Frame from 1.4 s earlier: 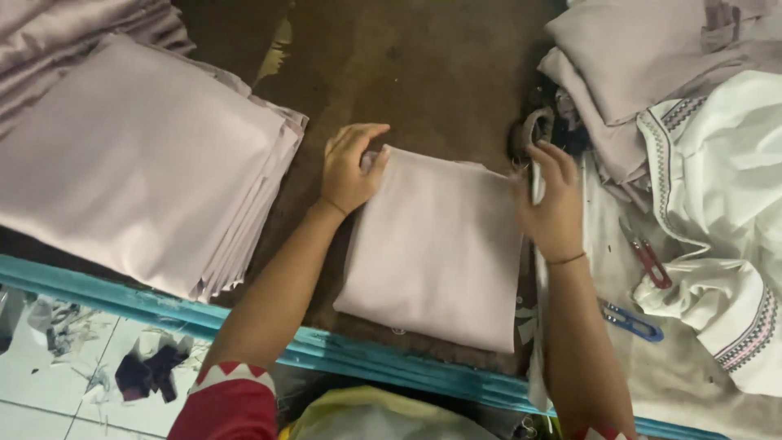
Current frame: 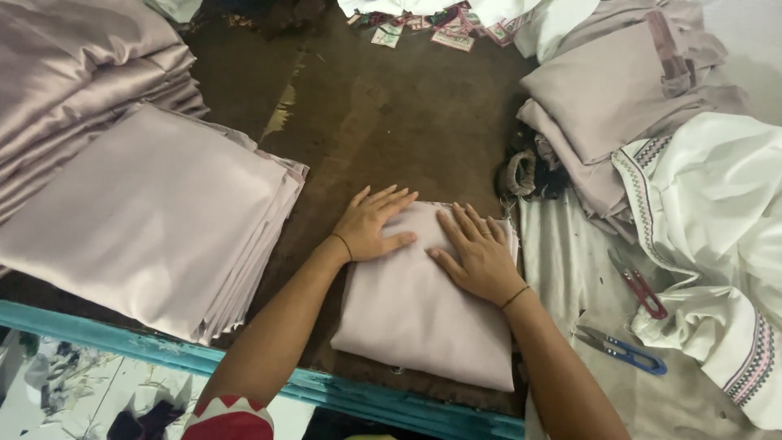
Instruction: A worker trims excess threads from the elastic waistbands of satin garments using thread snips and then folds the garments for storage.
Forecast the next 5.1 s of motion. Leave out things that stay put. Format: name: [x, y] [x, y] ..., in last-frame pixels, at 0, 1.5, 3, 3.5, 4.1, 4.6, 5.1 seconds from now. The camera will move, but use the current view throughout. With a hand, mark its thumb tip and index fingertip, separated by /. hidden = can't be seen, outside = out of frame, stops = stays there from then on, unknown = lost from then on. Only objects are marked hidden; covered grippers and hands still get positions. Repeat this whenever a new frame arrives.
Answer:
folded pink satin garment: [425, 299] [425, 286] [156, 220] [161, 207] stops
pink satin garment: [601, 86] [601, 86] [601, 86] [601, 86] [601, 86] [594, 115] [560, 117]
left hand: [417, 239]/[418, 195] [389, 236]/[370, 216] unknown
right hand: [432, 254]/[438, 214] [481, 253]/[504, 260] [245, 216]/[255, 209] [366, 388]/[343, 373] [492, 286]/[495, 257] [575, 153]/[601, 137] [541, 185]/[539, 178]

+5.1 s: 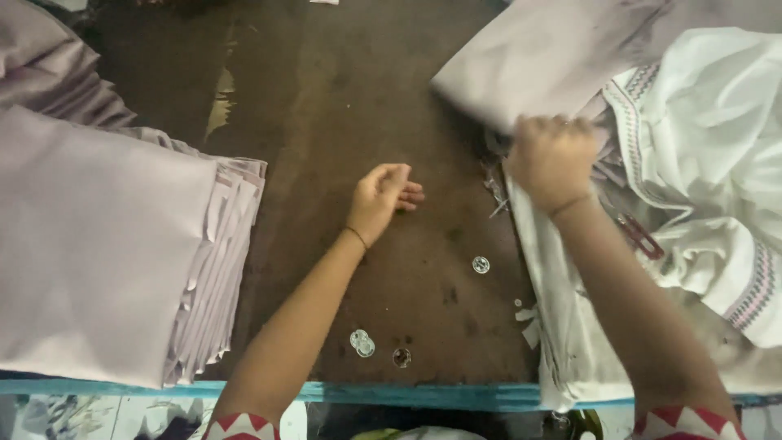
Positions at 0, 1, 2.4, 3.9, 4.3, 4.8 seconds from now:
pink satin garment: [538, 64] [391, 230] [371, 180] [371, 178] [392, 205] [391, 212]
blue thread snips: [616, 302] [616, 302] [538, 233] [487, 208] [501, 232] [501, 269]
left hand: [402, 165]/[409, 170] [357, 150]/[353, 136] [398, 261]/[401, 208] [370, 255]/[378, 210] [361, 265]/[390, 244] [332, 279]/[342, 267]
right hand: [525, 143]/[522, 135] [409, 351]/[408, 316] [534, 254]/[537, 229] [463, 212]/[483, 192] [485, 241]/[493, 247] [488, 278]/[483, 264]

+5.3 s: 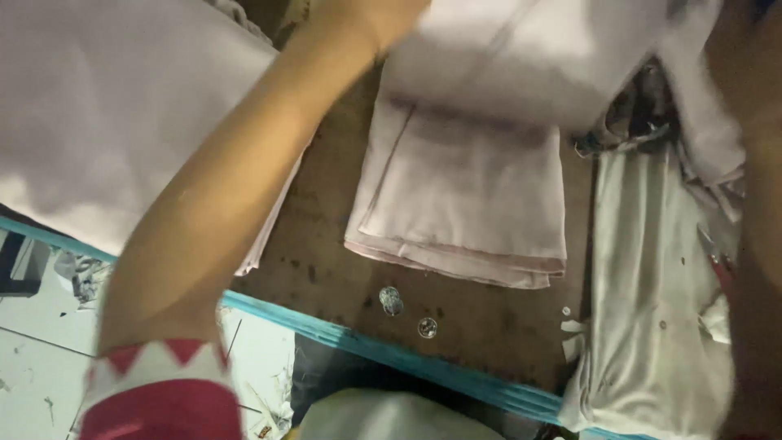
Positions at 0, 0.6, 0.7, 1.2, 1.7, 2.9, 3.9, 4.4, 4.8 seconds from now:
pink satin garment: [470, 134] [480, 147] [483, 147] [473, 155] [476, 140] [486, 122] [491, 120] stops
blue thread snips: [582, 234] [609, 190] [598, 195] [544, 225] [563, 219] [562, 212] [545, 210] stops
left hand: [418, 70]/[419, 73] [438, 166]/[436, 167] [453, 191]/[451, 190] [464, 224]/[472, 220] [479, 227]/[477, 208] [489, 176]/[495, 165] [501, 178]/[516, 173] stops
right hand: [722, 45]/[713, 64] [599, 181]/[588, 161] [586, 186]/[583, 159] [516, 249]/[529, 207] [539, 219]/[540, 213] [553, 211]/[567, 191] [548, 212]/[555, 200] stops

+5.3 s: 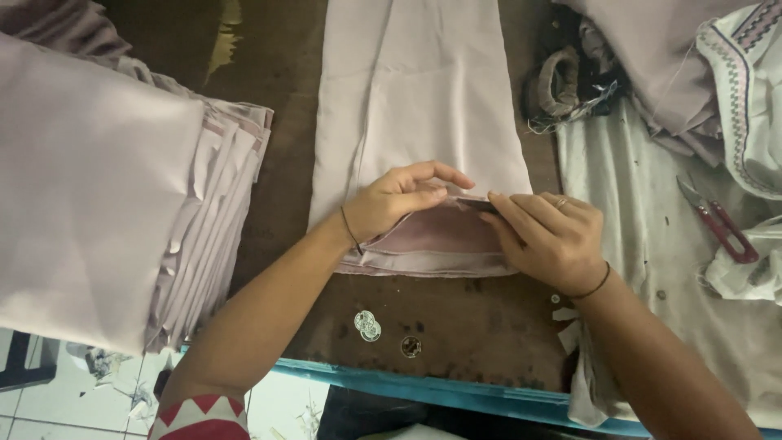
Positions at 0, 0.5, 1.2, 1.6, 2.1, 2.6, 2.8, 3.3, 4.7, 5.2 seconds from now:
pink satin garment: [419, 116] [416, 118] [420, 116] [419, 120] [416, 121] [418, 119] [420, 118] [419, 115] [432, 103] [424, 121]
blue thread snips: [486, 207] [478, 205] [485, 205] [480, 205] [484, 203] [482, 204] [488, 205] [481, 204] [661, 171] [608, 187]
left hand: [447, 188]/[472, 177] [446, 186]/[473, 177] [445, 181]/[473, 173] [445, 182]/[473, 174] [444, 180]/[471, 171] [443, 179]/[469, 168] [444, 179]/[470, 167] [444, 182]/[470, 169] [440, 179]/[457, 173] [439, 171]/[462, 167]
right hand: [495, 207]/[491, 194] [487, 207]/[484, 193] [494, 208]/[491, 191] [491, 208]/[487, 194] [490, 209]/[490, 191] [494, 207]/[487, 195] [491, 211]/[490, 190] [489, 209]/[486, 194] [666, 149]/[630, 174] [577, 191]/[575, 191]

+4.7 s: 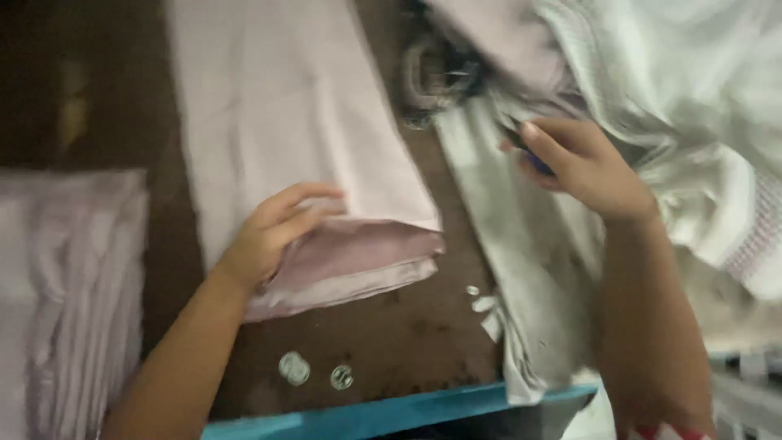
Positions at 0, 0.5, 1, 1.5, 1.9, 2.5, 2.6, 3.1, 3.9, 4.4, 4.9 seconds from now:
pink satin garment: [293, 134] [285, 158] [297, 153] [290, 150] [281, 150] [274, 148] [267, 150] [257, 145] stops
blue thread snips: [529, 152] [493, 175] [450, 201] [460, 186] [460, 189] [452, 189] [442, 181] [363, 202] [331, 214] stops
left hand: [324, 209]/[344, 196] [315, 203]/[339, 192] [334, 258]/[339, 206] [295, 263]/[290, 241] [261, 221]/[258, 240] [284, 200]/[270, 202] [284, 197]/[273, 192] [289, 199]/[288, 181] [290, 202]/[299, 185] [285, 206]/[301, 185] [296, 220]/[312, 192]
right hand: [524, 132]/[506, 159] [465, 186]/[466, 184] [427, 210]/[425, 200] [431, 187]/[444, 208] [429, 192]/[450, 211] [421, 194]/[422, 164] [418, 183]/[410, 148] [343, 211]/[345, 179] [338, 219]/[332, 201] [343, 219]/[334, 204] [348, 219]/[330, 210]

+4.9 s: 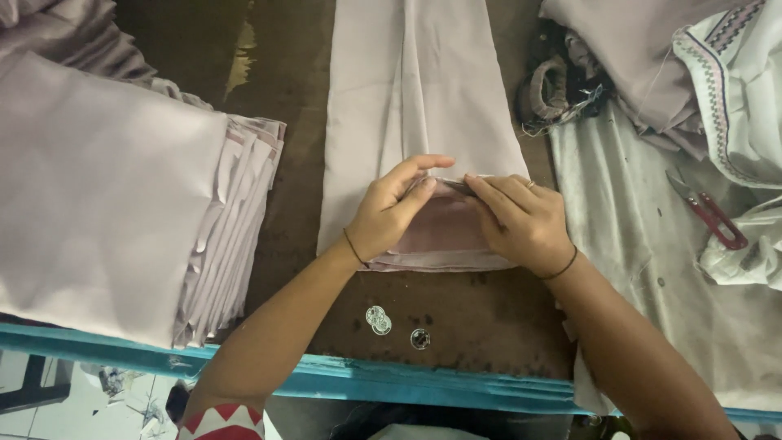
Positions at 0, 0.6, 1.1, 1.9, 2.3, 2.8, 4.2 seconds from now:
pink satin garment: [418, 112] [418, 109] [420, 111] [418, 111] [419, 111] [422, 122] [437, 152]
blue thread snips: [462, 187] [467, 186] [471, 188] [473, 187] [533, 168] [605, 131] [582, 199]
left hand: [434, 181]/[452, 161] [437, 184]/[458, 156] [427, 175]/[445, 146] [417, 170]/[431, 142] [409, 164]/[420, 136] [410, 168]/[426, 158] [474, 274]/[488, 278]
right hand: [476, 192]/[467, 178] [476, 192]/[469, 177] [477, 195]/[475, 175] [482, 190]/[476, 178] [516, 163]/[524, 137] [596, 128]/[603, 105] [556, 205]/[555, 190]

